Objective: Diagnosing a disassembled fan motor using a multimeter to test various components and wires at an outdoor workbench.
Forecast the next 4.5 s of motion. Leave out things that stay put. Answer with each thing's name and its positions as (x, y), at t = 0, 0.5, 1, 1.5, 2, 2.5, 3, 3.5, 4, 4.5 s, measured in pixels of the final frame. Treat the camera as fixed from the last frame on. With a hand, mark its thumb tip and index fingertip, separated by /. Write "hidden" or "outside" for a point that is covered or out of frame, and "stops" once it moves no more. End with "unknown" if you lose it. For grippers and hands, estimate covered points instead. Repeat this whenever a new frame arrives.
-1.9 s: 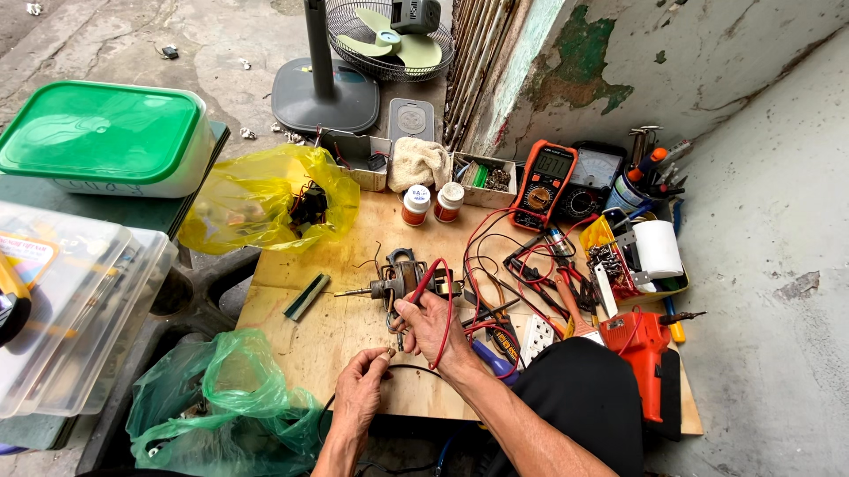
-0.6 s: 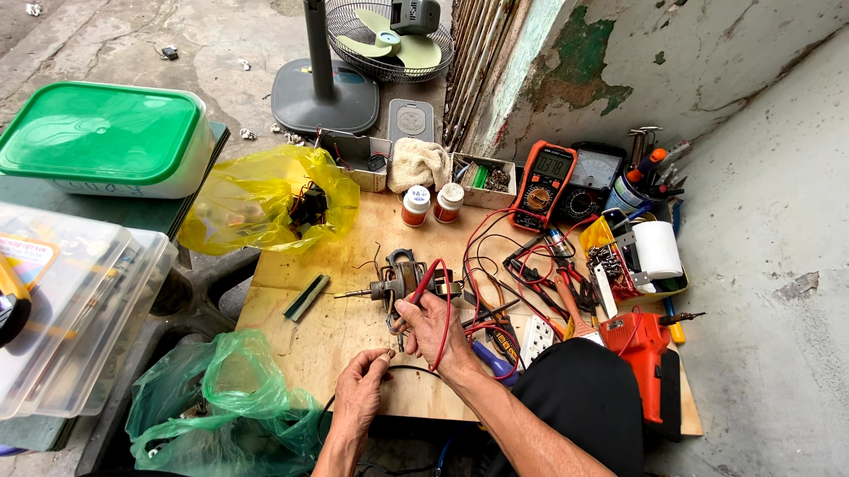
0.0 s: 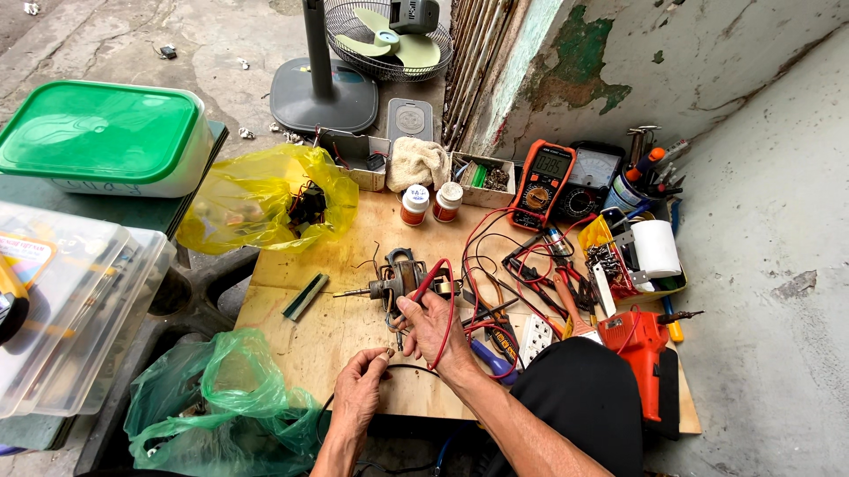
red multimeter probe: (418, 294) (420, 294) (426, 291) (459, 306) (450, 338) (441, 354) (426, 352) (427, 352) (427, 361) (436, 360)
right hand: (402, 298)/(402, 306) (404, 298)/(403, 305) (412, 296)/(409, 293) (444, 301)/(441, 280) (445, 320)/(434, 313) (420, 323)/(407, 317) (397, 348)/(392, 338) (402, 352)/(391, 334) (408, 332)/(399, 320) (413, 333)/(406, 314)

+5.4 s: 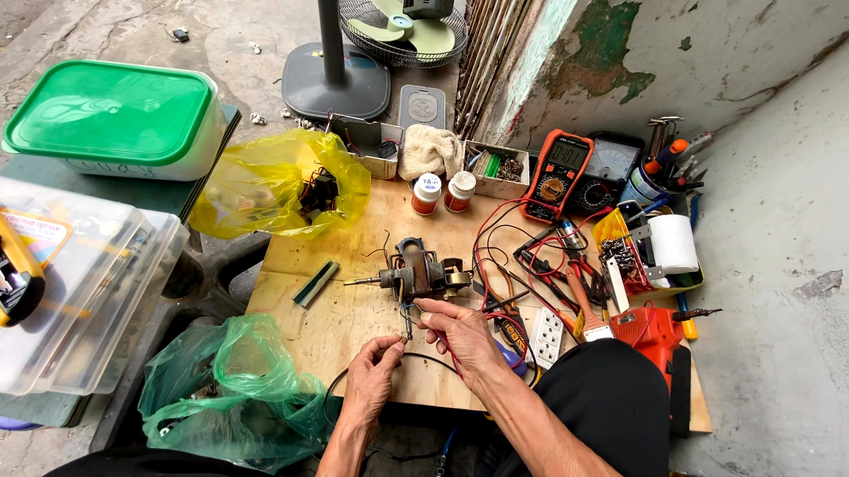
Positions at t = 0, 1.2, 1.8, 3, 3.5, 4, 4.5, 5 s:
red multimeter probe: (446, 344) (458, 333) (458, 335) (457, 334) (458, 333) (472, 341) (471, 368) (470, 389)
black multimeter probe: (385, 351) (406, 354) (404, 355) (404, 355) (403, 354) (402, 357) (407, 362) (424, 383)
left hand: (401, 344)/(402, 341) (424, 351)/(426, 351) (423, 351)/(423, 351) (423, 352)/(425, 352) (420, 351)/(422, 350) (417, 352)/(421, 350) (427, 355)/(433, 350) (433, 359)/(440, 351)
right hand: (424, 321)/(415, 302) (452, 314)/(447, 295) (449, 313)/(442, 295) (449, 311)/(443, 295) (449, 309)/(445, 292) (459, 320)/(455, 303) (460, 338)/(451, 320) (447, 358)/(436, 348)

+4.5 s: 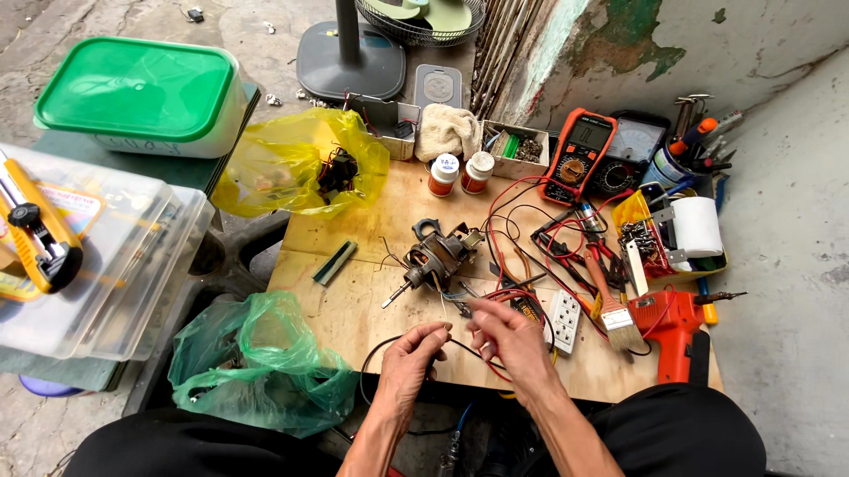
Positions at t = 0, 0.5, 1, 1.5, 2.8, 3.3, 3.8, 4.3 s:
red multimeter probe: (488, 347) (488, 368) (493, 360) (492, 355) (510, 289) (488, 286) stops
black multimeter probe: (426, 341) (443, 361) (448, 350) (449, 345) (428, 299) (404, 290) (412, 298) (412, 298)
black and yellow flat pack: (527, 309) (527, 309) (527, 309) (527, 309) (527, 309) (527, 309) (527, 309) (527, 291)
left hand: (446, 334)/(451, 329) (451, 338)/(458, 330) (460, 334)/(464, 328) (461, 331)/(467, 324) (453, 289)/(452, 285) (431, 274)/(431, 270) (438, 284)/(438, 286) (439, 284)/(438, 286)
right hand: (478, 318)/(469, 300) (466, 337)/(454, 327) (470, 328)/(458, 328) (472, 325)/(460, 323) (517, 291)/(511, 307) (536, 299)/(523, 282) (523, 313)/(541, 293) (517, 315)/(537, 298)

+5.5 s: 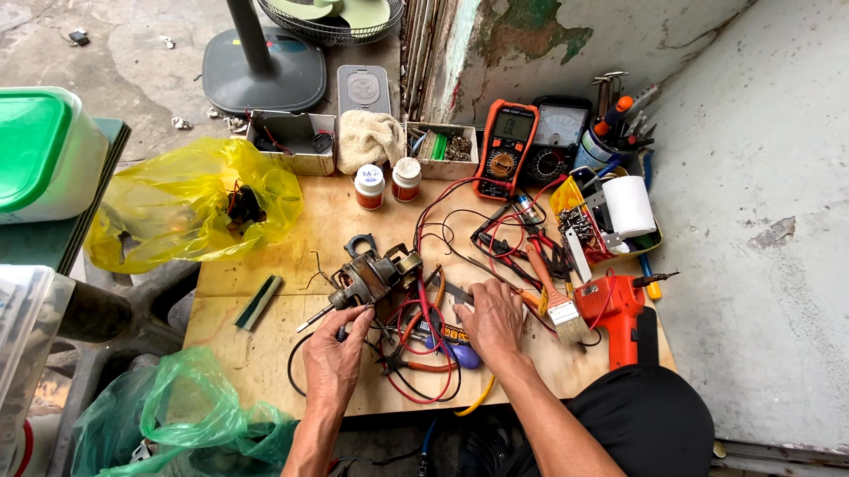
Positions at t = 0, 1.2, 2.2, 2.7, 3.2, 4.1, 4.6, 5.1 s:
black multimeter probe: (341, 334) (343, 334) (340, 339) (230, 379) (303, 355) (359, 340) stops
flat dark grey blade: (458, 293) (467, 284) (371, 291) (279, 318) (341, 320) (417, 331) (396, 323) (396, 325)
flat silvery-white strip: hidden (518, 308) (387, 320) (291, 345) stops
left hand: (369, 313)/(371, 313) (370, 315)/(372, 314) (373, 313)/(378, 308) (255, 334)/(264, 328) (326, 320)/(340, 326) (383, 322)/(384, 315) (383, 324)/(386, 329) (384, 325)/(385, 331)
right hand: (457, 307)/(471, 298) (473, 308)/(473, 301) (382, 324)/(380, 317) (310, 322)/(301, 326) (362, 343)/(348, 313) (433, 324)/(419, 316) (398, 331)/(389, 314) (406, 315)/(390, 318)

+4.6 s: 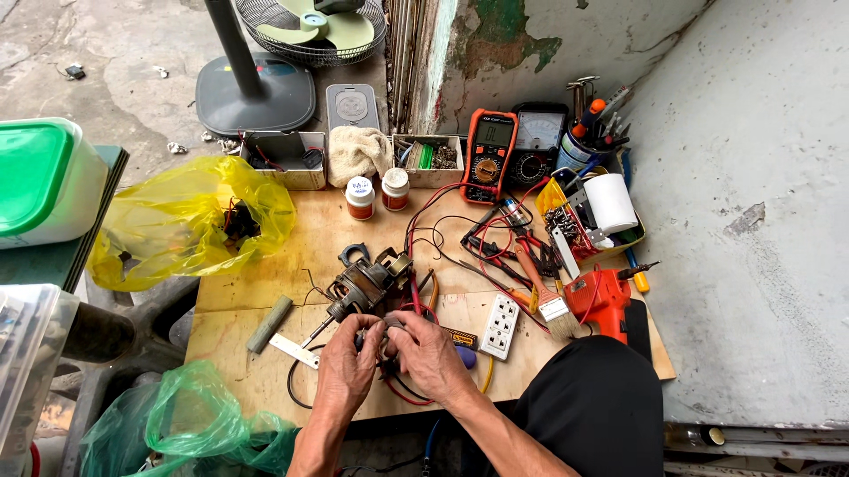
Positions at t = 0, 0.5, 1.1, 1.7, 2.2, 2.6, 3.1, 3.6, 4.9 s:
black multimeter probe: (359, 341) (359, 343) (354, 338) (354, 334) (344, 334) (335, 336) (334, 333) (331, 334) (325, 342)
flat dark grey blade: (391, 325) (391, 326) (454, 298) (461, 289) (461, 289) (461, 289) (461, 289) (465, 292) (458, 289)
left hand: (379, 327)/(382, 332) (379, 327)/(381, 333) (375, 319)/(378, 321) (374, 316)/(379, 319) (368, 313)/(375, 316) (360, 313)/(367, 310) (365, 316)/(367, 311) (362, 314)/(365, 309) (353, 323)/(356, 318)
right hand: (393, 332)/(384, 317) (400, 315)/(385, 320) (469, 293)/(468, 280) (491, 285)/(491, 281) (469, 284)/(469, 281) (494, 283)/(497, 275) (483, 279)/(481, 261) (483, 298)/(481, 281) (473, 297)/(462, 284)

